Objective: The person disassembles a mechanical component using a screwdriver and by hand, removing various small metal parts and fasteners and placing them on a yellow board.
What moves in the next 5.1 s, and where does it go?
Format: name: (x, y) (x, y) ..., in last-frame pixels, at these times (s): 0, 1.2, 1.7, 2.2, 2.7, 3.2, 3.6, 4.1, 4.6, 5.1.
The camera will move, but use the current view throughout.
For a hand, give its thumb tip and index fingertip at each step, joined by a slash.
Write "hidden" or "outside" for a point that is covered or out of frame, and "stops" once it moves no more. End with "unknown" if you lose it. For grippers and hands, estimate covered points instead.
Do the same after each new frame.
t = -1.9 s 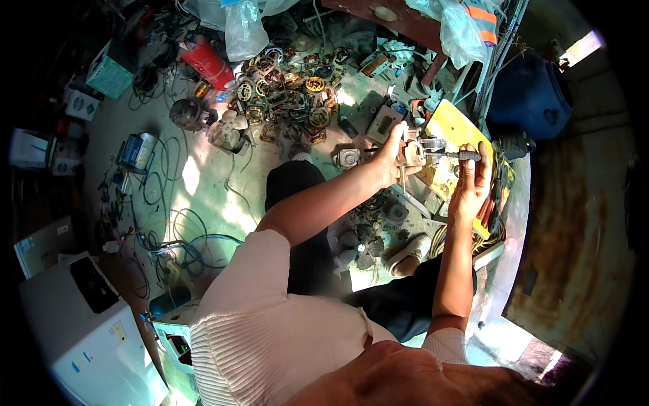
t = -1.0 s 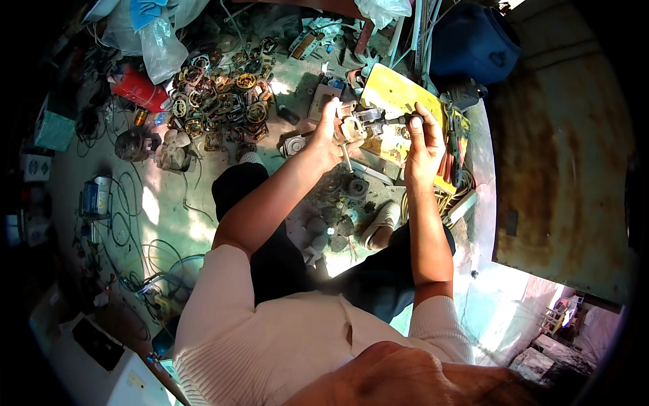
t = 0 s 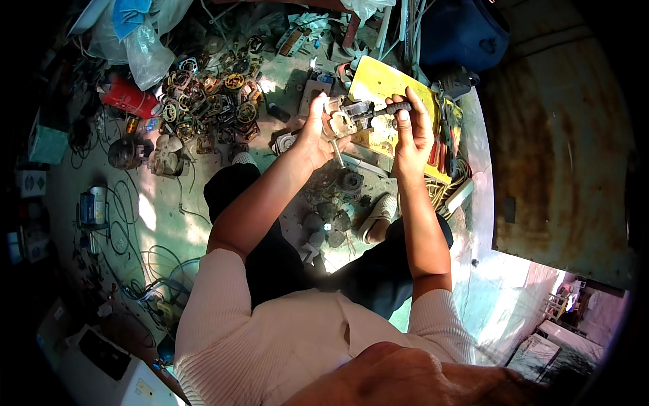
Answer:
electric fan motor body with shaft: (331, 122) (328, 113) (326, 111) (328, 109) (330, 112) (331, 117) (328, 119) (334, 119) (318, 111) (314, 114)
black-handled screwdriver: (394, 108) hidden hidden hidden hidden hidden hidden hidden hidden (417, 141)
dark gray motor gearbox: (358, 112) (360, 109) (359, 106) (360, 109) (359, 114) (359, 119) (357, 118) (361, 119) (343, 102) (312, 107)
round metal motor end cover: (340, 120) (338, 111) (337, 109) (338, 108) (339, 111) (340, 116) (337, 117) (343, 117) (327, 110) (324, 93)
left hand: (319, 92)/(345, 109) (318, 89)/(349, 97) (317, 87)/(346, 95) (321, 84)/(345, 97) (326, 89)/(343, 100) (329, 92)/(346, 109) (322, 94)/(345, 108) (331, 94)/(348, 108) (305, 84)/(337, 100) (279, 77)/(335, 85)
right hand: (400, 111)/(406, 91) (360, 129)/(360, 122) (362, 127)/(362, 118) (357, 132)/(361, 124) (359, 140)/(360, 131) (360, 141)/(360, 131) (356, 140)/(358, 129) (360, 143)/(364, 137) (408, 124)/(417, 119) (426, 110)/(419, 134)

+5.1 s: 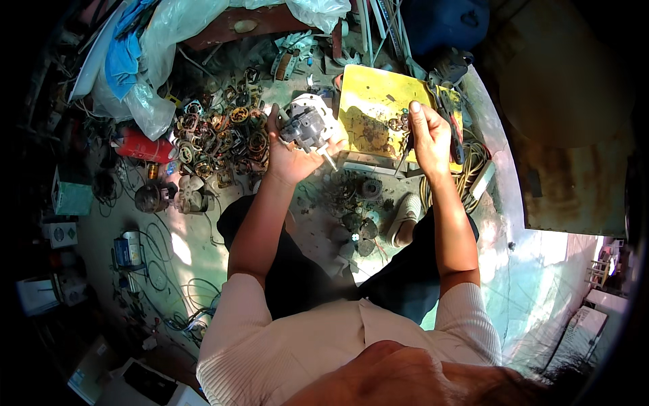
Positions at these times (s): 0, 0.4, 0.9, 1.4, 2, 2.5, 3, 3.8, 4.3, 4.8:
electric fan motor body with shaft: (307, 134) (289, 125) (281, 124) (281, 122) (289, 130) (289, 128) (294, 127) (323, 147) (332, 151) (334, 151)
black-handled screwdriver: (410, 137) (382, 133) (378, 142) (364, 147) (358, 154) (358, 154) (359, 149) (371, 119) stops
dark gray motor gearbox: (304, 128) (319, 148) (303, 157) (306, 152) (330, 164) (331, 154) (337, 151) (330, 134) (335, 132) (337, 131)
round metal motor end cover: (312, 113) (302, 134) (292, 135) (291, 131) (309, 147) (309, 141) (314, 137) (323, 142) (333, 146) (335, 146)
left hand: (267, 108)/(321, 102) (261, 118)/(299, 104) (253, 121)/(300, 107) (252, 121)/(293, 102) (284, 146)/(293, 111) (287, 145)/(296, 106) (292, 133)/(300, 108) (302, 120)/(339, 127) (304, 126)/(347, 130) (306, 126)/(350, 132)
right hand: (411, 104)/(411, 130) (383, 134)/(379, 121) (377, 145)/(369, 135) (368, 154)/(368, 141) (360, 152)/(354, 172) (361, 141)/(365, 156) (362, 148)/(375, 152) (365, 128)/(366, 106) (379, 117)/(379, 104) (378, 119)/(372, 103)

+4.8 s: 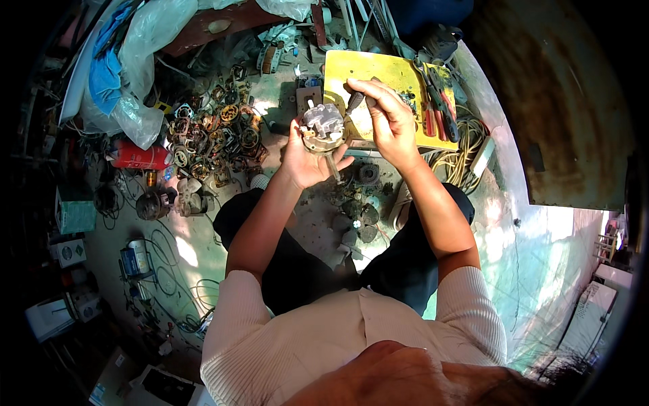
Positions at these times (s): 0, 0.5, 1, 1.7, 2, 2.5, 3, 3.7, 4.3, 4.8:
black-handled screwdriver: (355, 100) (361, 100) (365, 95) (360, 100) (364, 98) (360, 110) (363, 100) (377, 92) (366, 125) hidden
right hand: (360, 103)/(352, 87) (368, 101)/(364, 81) (369, 93)/(365, 80) (364, 102)/(358, 87) (369, 98)/(361, 82) (367, 104)/(360, 94) (363, 103)/(359, 88) (385, 91)/(378, 67) (347, 130)/(346, 122) (353, 118)/(358, 114)

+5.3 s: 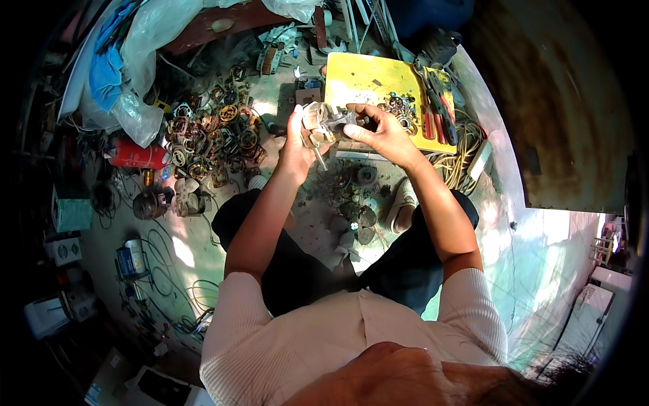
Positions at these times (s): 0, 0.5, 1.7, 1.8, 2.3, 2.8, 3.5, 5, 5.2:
electric fan motor body with shaft: (308, 124) (302, 119) (282, 119) (281, 117) (298, 110) (294, 112) (292, 118) (315, 128) (312, 128)
black-handled screwdriver: hidden hidden hidden hidden hidden hidden (387, 91) (371, 101) (371, 101)
round metal motor end cover: (317, 122) (313, 116) (288, 113) (291, 112) (315, 108) (312, 107) (299, 109) (330, 131) (328, 132)
left hand: (292, 107)/(322, 107) (290, 103)/(314, 103) (255, 99)/(289, 95) (260, 99)/(291, 94) (297, 104)/(291, 97) (303, 114)/(276, 96) (258, 100)/(302, 92) (300, 105)/(334, 106) (299, 105)/(332, 108)
right hand: (345, 128)/(347, 110) (333, 133)/(342, 110) (350, 120)/(366, 94) (347, 116)/(358, 99) (329, 133)/(339, 128) (318, 153)/(331, 155) (391, 81)/(381, 79) (332, 156)/(334, 109) (330, 156)/(332, 109)

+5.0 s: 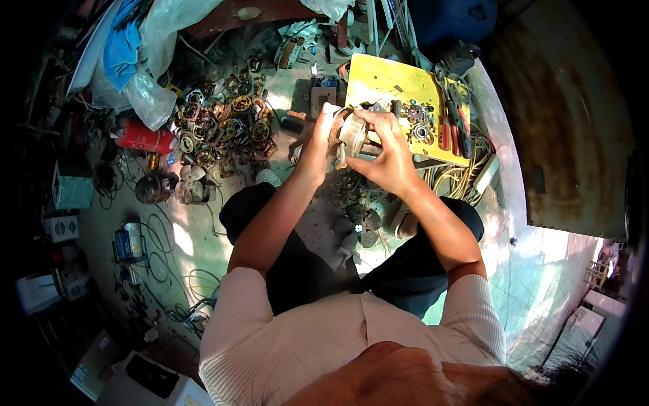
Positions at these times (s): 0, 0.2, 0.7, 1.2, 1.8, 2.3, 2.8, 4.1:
electric fan motor body with shaft: (336, 128) (333, 128) (330, 125) (327, 125) (314, 118) (332, 121) (334, 119) (348, 125)
round metal motor end cover: (353, 133) (350, 134) (348, 132) (348, 132) (412, 85) (397, 91) stops
left hand: (324, 103)/(356, 108) (323, 103)/(355, 109) (323, 100)/(351, 105) (315, 100)/(343, 103) (281, 99)/(325, 98) (309, 93)/(343, 101) (312, 92)/(340, 100) (331, 105)/(347, 106)
right hand: (350, 158)/(358, 111) (349, 158)/(357, 111) (348, 157)/(355, 109) (348, 155)/(358, 110) (403, 95)/(426, 77) (392, 93)/(408, 79) (372, 106)/(373, 95) (340, 156)/(354, 109)

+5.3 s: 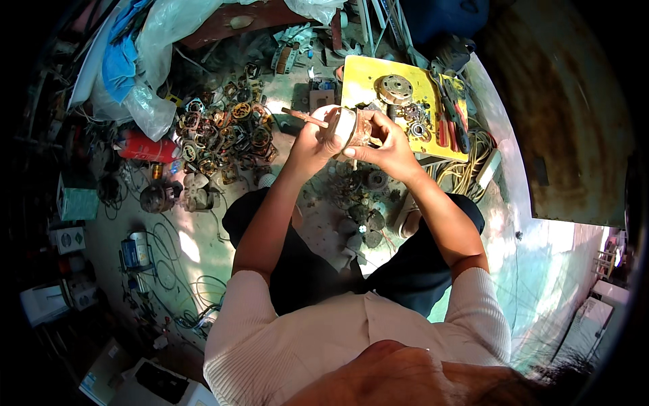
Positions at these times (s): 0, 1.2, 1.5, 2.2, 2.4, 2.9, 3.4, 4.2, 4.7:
electric fan motor body with shaft: (348, 128) (355, 139) (355, 138) (351, 143) (348, 142) (350, 140) (351, 142) (358, 143) (357, 144)
left hand: (344, 140)/(341, 107) (326, 113)/(331, 118) (335, 129)/(335, 121) (334, 127)/(334, 123) (331, 123)/(331, 120) (332, 132)/(334, 120) (334, 128)/(333, 125) (339, 135)/(339, 128) (339, 132)/(338, 125)
right hand: (347, 153)/(352, 119) (364, 142)/(362, 134) (365, 138)/(362, 136) (368, 127)/(359, 138) (365, 127)/(360, 138) (365, 130)/(371, 135) (365, 136)/(369, 128) (371, 138)/(374, 126) (370, 140)/(373, 129)

